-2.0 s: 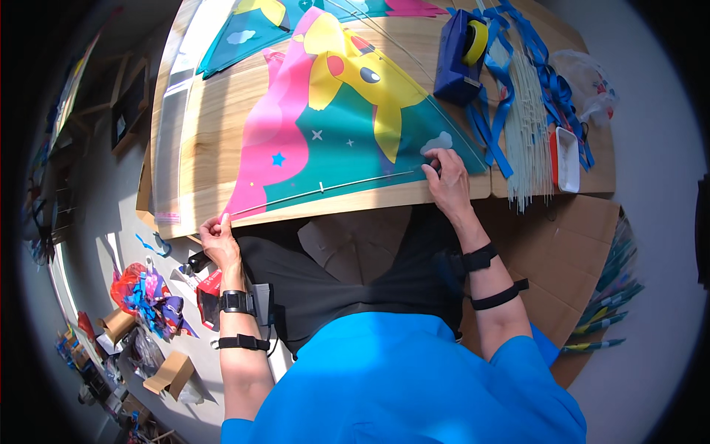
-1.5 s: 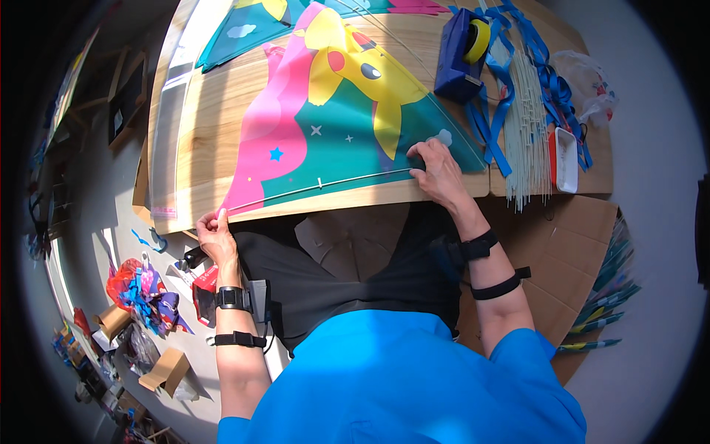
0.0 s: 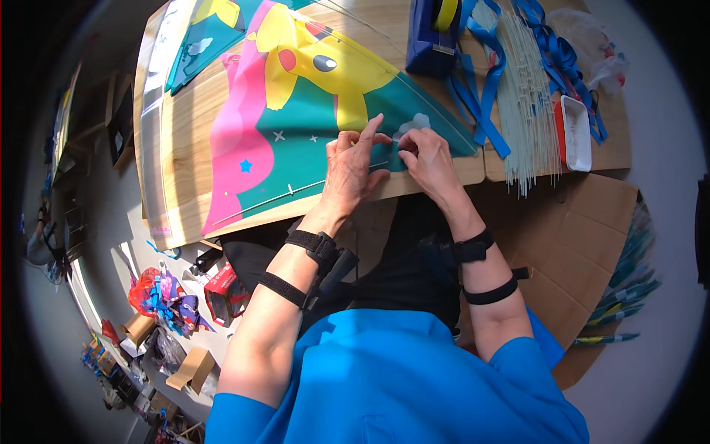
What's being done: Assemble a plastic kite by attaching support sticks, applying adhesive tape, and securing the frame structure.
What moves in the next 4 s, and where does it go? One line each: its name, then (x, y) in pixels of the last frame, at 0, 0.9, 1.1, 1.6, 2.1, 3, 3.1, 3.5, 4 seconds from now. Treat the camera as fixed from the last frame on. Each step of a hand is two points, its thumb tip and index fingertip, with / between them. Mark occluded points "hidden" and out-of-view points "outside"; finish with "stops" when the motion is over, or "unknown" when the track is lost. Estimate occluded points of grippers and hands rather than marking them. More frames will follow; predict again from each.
right hand: (401, 154)/(405, 147) (395, 158)/(390, 148) (395, 156)/(392, 149) (395, 158)/(394, 150) (395, 158)/(395, 151) (395, 161)/(392, 151) (398, 163)/(395, 150) (398, 167)/(400, 149) (400, 160)/(401, 151)

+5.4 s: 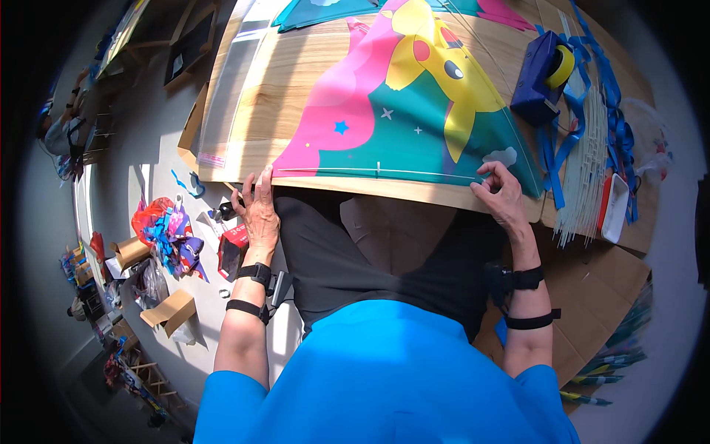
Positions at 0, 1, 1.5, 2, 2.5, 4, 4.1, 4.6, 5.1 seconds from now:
left hand: (264, 201)/(269, 168) (263, 202)/(268, 167) (263, 203)/(267, 167) (263, 202)/(265, 166) (262, 203)/(265, 165) (265, 205)/(268, 164) (265, 203)/(268, 163) (332, 180)/(324, 140) (302, 183)/(290, 156)

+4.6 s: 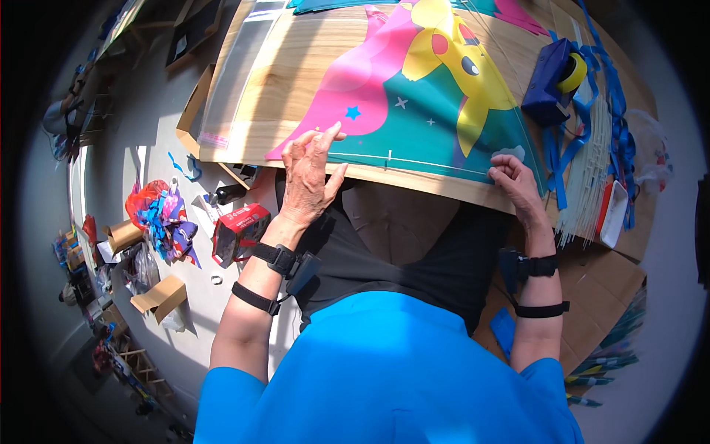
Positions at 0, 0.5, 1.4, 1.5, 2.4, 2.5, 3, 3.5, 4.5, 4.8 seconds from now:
left hand: (340, 165)/(336, 124) (307, 167)/(297, 139) (270, 189)/(277, 150) (269, 191)/(277, 152) (267, 183)/(269, 152) (267, 182)/(269, 152) (269, 181)/(273, 153) (270, 181)/(274, 154) (270, 185)/(276, 154) (269, 188)/(276, 155)

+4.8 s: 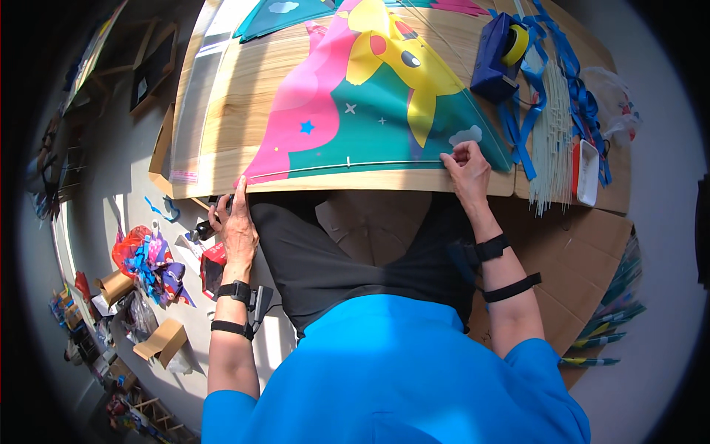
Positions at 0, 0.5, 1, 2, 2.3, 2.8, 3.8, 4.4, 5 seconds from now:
thin white stick with center connector: (348, 163) (346, 164) (345, 164) (359, 167) (371, 170) (381, 167) (346, 164) (340, 166) (335, 168)
left hand: (242, 216)/(243, 182) (242, 218)/(242, 181) (242, 222)/(241, 181) (245, 208)/(235, 176) (245, 207)/(229, 179) (242, 213)/(252, 183) (332, 215)/(332, 180) (308, 206)/(281, 166) (297, 207)/(278, 166)

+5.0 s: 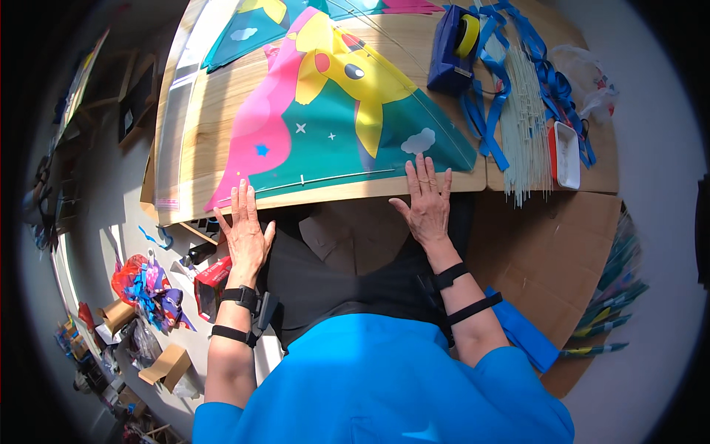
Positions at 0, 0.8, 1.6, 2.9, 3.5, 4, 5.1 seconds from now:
pink and teal Pikachu kite sheet: (324, 115) (329, 127) (336, 122) (338, 114) stops
thin white stick with center connector: (303, 182) (313, 193) (309, 188) (317, 179) (314, 183) (315, 180) (317, 178)
small strip of clear tape: hidden hidden hidden hidden (460, 66) (461, 79) (470, 97)
left hand: (274, 224)/(251, 186) (256, 205)/(257, 198) (292, 223)/(276, 183) (305, 222)/(282, 178) (324, 218)/(305, 174) stops
right hand: (391, 201)/(412, 162) (374, 196)/(360, 176) (313, 226)/(313, 181) (385, 194)/(402, 155) (462, 66)/(462, 77) (462, 81)/(460, 84) (470, 96)/(470, 98)

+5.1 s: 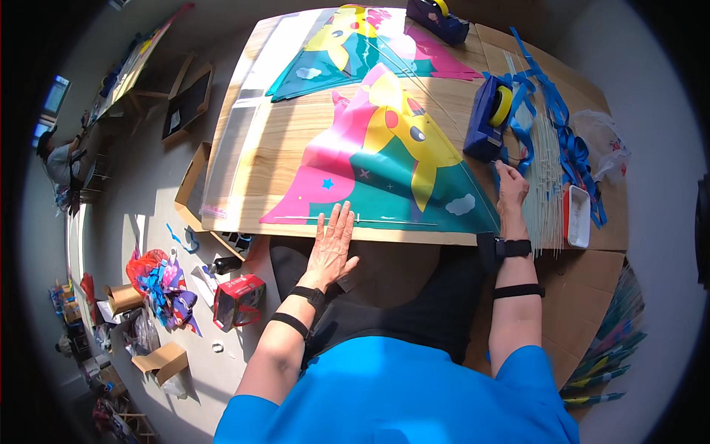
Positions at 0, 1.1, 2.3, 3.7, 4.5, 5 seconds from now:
small strip of clear tape: (495, 160) (366, 220) (365, 218) hidden hidden hidden
left hand: (358, 256)/(350, 210) (352, 255)/(359, 228) (352, 253)/(362, 225) (345, 256)/(356, 227) unknown
right hand: (495, 159)/(495, 161) (369, 219)/(369, 220) (369, 213)/(383, 204) (475, 152)/(475, 152) (475, 157)/(477, 161) (487, 149)/(486, 153)

